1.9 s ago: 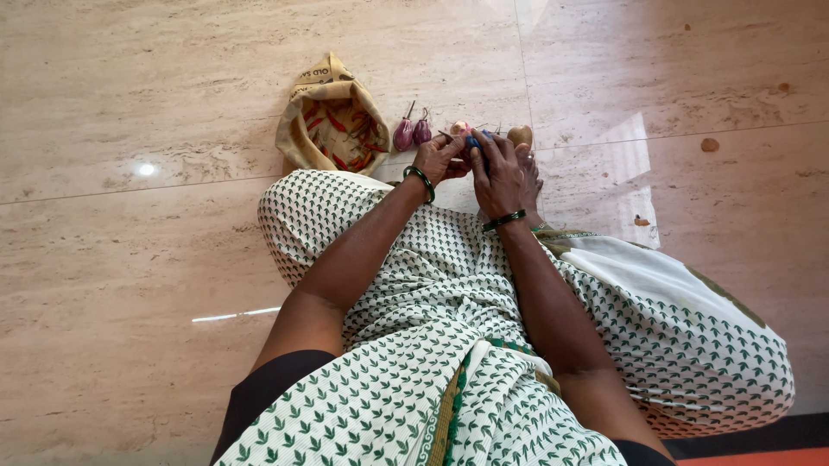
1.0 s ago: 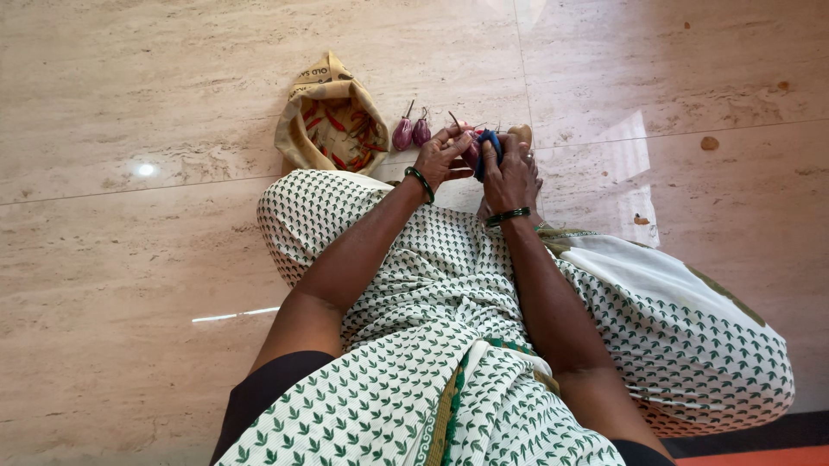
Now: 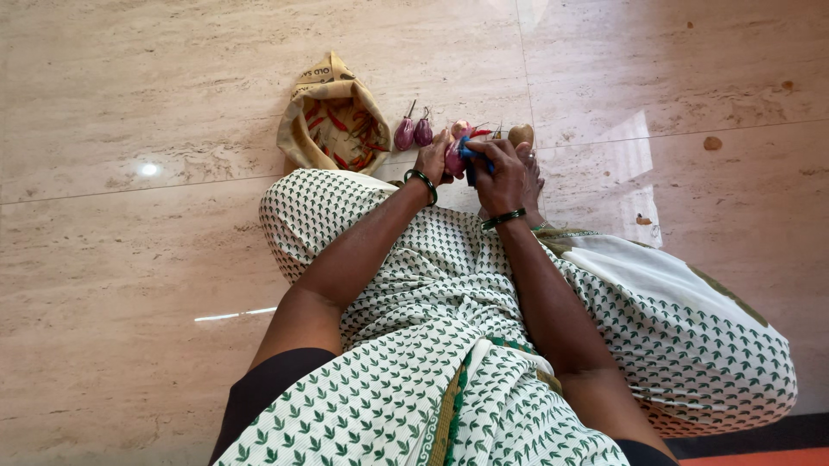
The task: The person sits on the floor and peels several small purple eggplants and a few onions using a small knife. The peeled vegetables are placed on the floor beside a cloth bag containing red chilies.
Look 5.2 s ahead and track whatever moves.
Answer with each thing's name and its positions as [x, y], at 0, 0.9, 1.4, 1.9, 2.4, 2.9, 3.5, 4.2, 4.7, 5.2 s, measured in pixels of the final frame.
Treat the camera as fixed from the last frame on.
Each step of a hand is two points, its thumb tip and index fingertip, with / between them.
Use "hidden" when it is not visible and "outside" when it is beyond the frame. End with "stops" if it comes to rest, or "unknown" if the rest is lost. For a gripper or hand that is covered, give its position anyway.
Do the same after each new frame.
small purple eggplant: [455, 159] [458, 161] [458, 160] [452, 157] [445, 148] [455, 151] [408, 112] [417, 109] stops
small blue cloth: [469, 155] [476, 157] [478, 160] [467, 156] [455, 162] [472, 159] [473, 170] [476, 174] [471, 177] [468, 180]
left hand: [444, 126]/[459, 148] [454, 125]/[468, 146] [454, 126]/[463, 144] [447, 131]/[459, 138] [434, 121]/[451, 139] [455, 123]/[458, 140] [413, 91]/[401, 99] [361, 105]/[354, 96] [361, 119]/[355, 108] [375, 129]/[371, 117]
right hand: [474, 157]/[470, 142] [480, 157]/[475, 143] [480, 156]/[478, 143] [473, 162]/[468, 150] [460, 168]/[455, 158] [476, 157]/[475, 147] [476, 167]/[474, 157] [477, 170]/[477, 158] [473, 176]/[473, 166] [470, 176]/[471, 167]

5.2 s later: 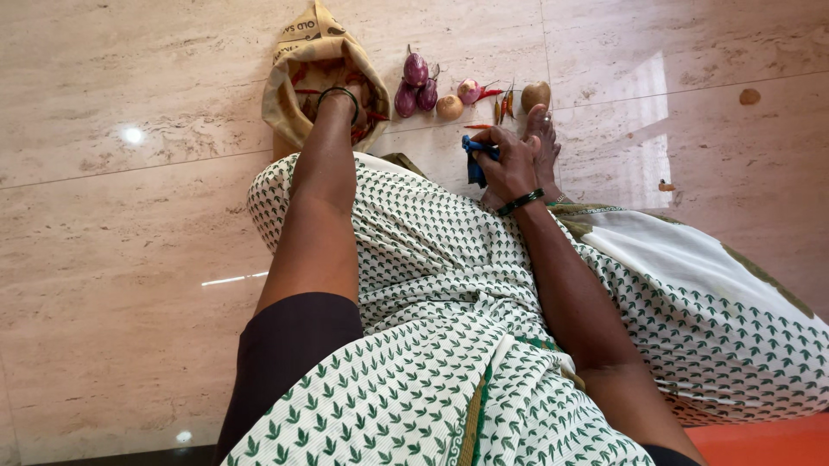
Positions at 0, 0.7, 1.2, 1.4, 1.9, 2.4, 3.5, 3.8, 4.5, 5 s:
small blue cloth: [475, 155] [475, 157] [474, 157] [472, 157] [469, 159] [470, 162] [472, 158] [471, 161] [473, 158] [475, 138]
red chilies: hidden hidden hidden hidden hidden hidden hidden hidden [348, 82] [455, 129]
left hand: [368, 90]/[361, 75] [344, 92]/[337, 78] [353, 95]/[345, 48] [359, 94]/[344, 44] [345, 96]/[332, 71] [349, 97]/[336, 75] [331, 102]/[322, 88] [329, 102]/[321, 90] [344, 87]/[344, 72] [460, 130]/[461, 127]
right hand: [477, 151]/[479, 140] [476, 153]/[477, 141] [476, 155]/[475, 143] [474, 155]/[474, 144] [472, 157]/[470, 146] [469, 159]/[468, 150] [475, 156]/[475, 145] [472, 157]/[472, 145] [475, 154]/[476, 140] [479, 138]/[475, 121]

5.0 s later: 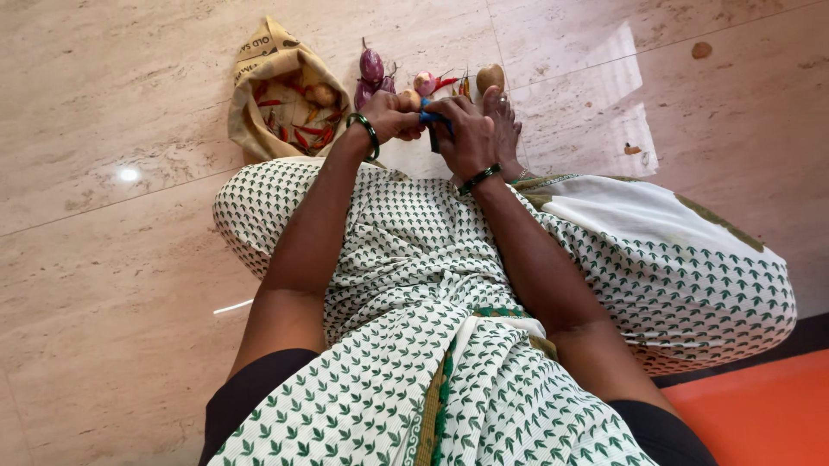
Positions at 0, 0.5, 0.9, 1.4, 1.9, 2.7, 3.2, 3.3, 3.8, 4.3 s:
small blue cloth: [433, 123] [443, 128] [453, 117] [461, 114] [463, 115] [441, 123] [442, 127] [440, 126] [452, 130] [463, 122]
red chilies: [417, 119] [414, 115] [447, 90] [455, 89] [456, 89] hidden hidden hidden hidden [452, 118]
left hand: [422, 120]/[424, 117] [393, 104]/[398, 105] [419, 110]/[419, 108] [454, 119]/[456, 105] [456, 95]/[450, 96] [456, 135]/[458, 119] [453, 131]/[455, 123] [449, 129]/[454, 118] [448, 128]/[450, 119] [453, 121]/[440, 124]
right hand: [436, 123]/[430, 107] [437, 128]/[442, 113] [448, 113]/[450, 104] [460, 103]/[460, 102] [458, 106]/[459, 106] [456, 136]/[434, 106] [448, 133]/[436, 114] [447, 139]/[436, 110] [454, 140]/[455, 120] [462, 130]/[466, 117]

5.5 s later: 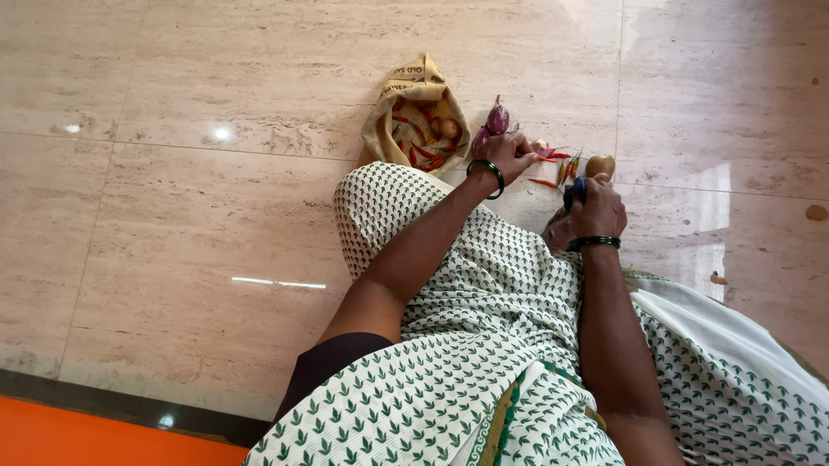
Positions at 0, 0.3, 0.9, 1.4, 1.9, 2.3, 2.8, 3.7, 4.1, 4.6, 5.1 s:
small blue cloth: [574, 192] [543, 191] [559, 193] [543, 199] [533, 200] [538, 208] [535, 213] [539, 211] [581, 188] [571, 171] [565, 160]
red chilies: [538, 158] [541, 162] [550, 172] [565, 170] [581, 168] [594, 167] [594, 167] [594, 167] hidden hidden hidden
golden brown onion: [449, 128] [449, 128] [449, 128] [449, 128] [449, 128] [449, 128] [449, 128] [505, 119] [536, 114] [551, 170] [556, 180]
left hand: [536, 157]/[527, 155] [540, 178]/[535, 177] [548, 168]/[537, 166] [542, 183]/[532, 179] [539, 161]/[537, 158] [546, 125]/[565, 112] [393, 125]/[400, 111] [455, 136]/[454, 120] [527, 98]/[530, 102] [548, 157]/[546, 161] [553, 164]/[551, 172]
right hand: [577, 195]/[580, 185] [541, 195]/[544, 165] [564, 195]/[567, 179] [548, 198]/[544, 180] [540, 205]/[536, 194] [546, 213]/[541, 202] [543, 221]/[537, 208] [545, 215]/[543, 197] [578, 186]/[583, 173] [565, 179]/[577, 149] [569, 166]/[563, 151]

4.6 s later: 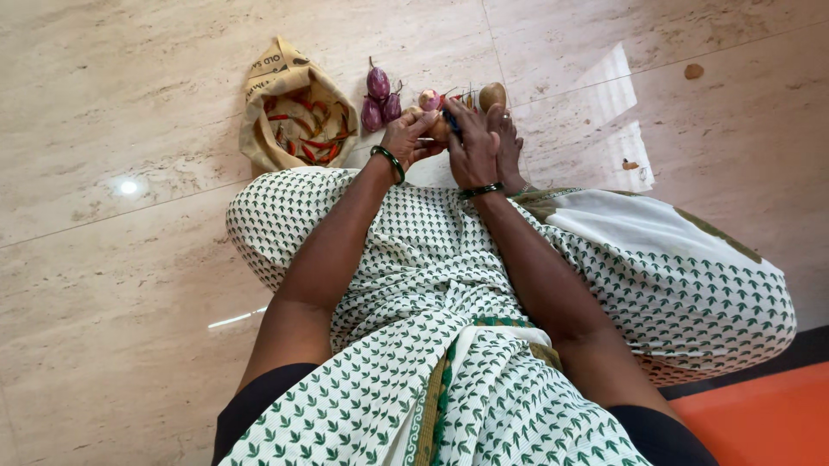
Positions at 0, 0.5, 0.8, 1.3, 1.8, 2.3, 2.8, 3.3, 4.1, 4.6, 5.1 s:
small blue cloth: [452, 123] [445, 113] hidden hidden hidden [452, 168] [440, 119] [442, 122] stops
golden brown onion: [438, 127] [443, 136] [425, 131] [428, 131] [422, 129] [442, 143] [427, 136] [438, 139] [432, 131] [437, 132] [440, 141]
left hand: [431, 114]/[434, 118] [437, 121]/[441, 127] [422, 110]/[427, 117] [428, 114]/[431, 120] [419, 113]/[425, 119] [438, 130]/[444, 132] [424, 120]/[429, 123] [433, 127]/[438, 130] [428, 121]/[432, 126] [433, 125]/[435, 122] [439, 130]/[440, 126]
right hand: [449, 132]/[449, 99] [450, 118]/[442, 104] [435, 132]/[435, 108] [436, 129]/[438, 105] [432, 130]/[431, 108] [452, 119]/[445, 108] [432, 132]/[430, 110] [444, 123]/[435, 111] [443, 128]/[440, 103] [448, 123]/[447, 108] [446, 126]/[443, 113]

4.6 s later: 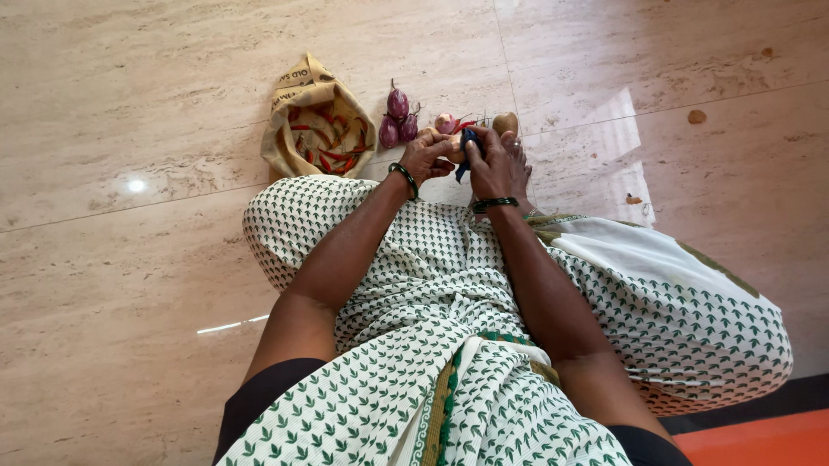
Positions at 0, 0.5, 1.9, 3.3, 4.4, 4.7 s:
left hand: [451, 142]/[452, 140] [456, 147]/[457, 145] [463, 154]/[455, 139] [465, 161]/[454, 141] [462, 157]/[449, 139] [465, 165]/[452, 138]

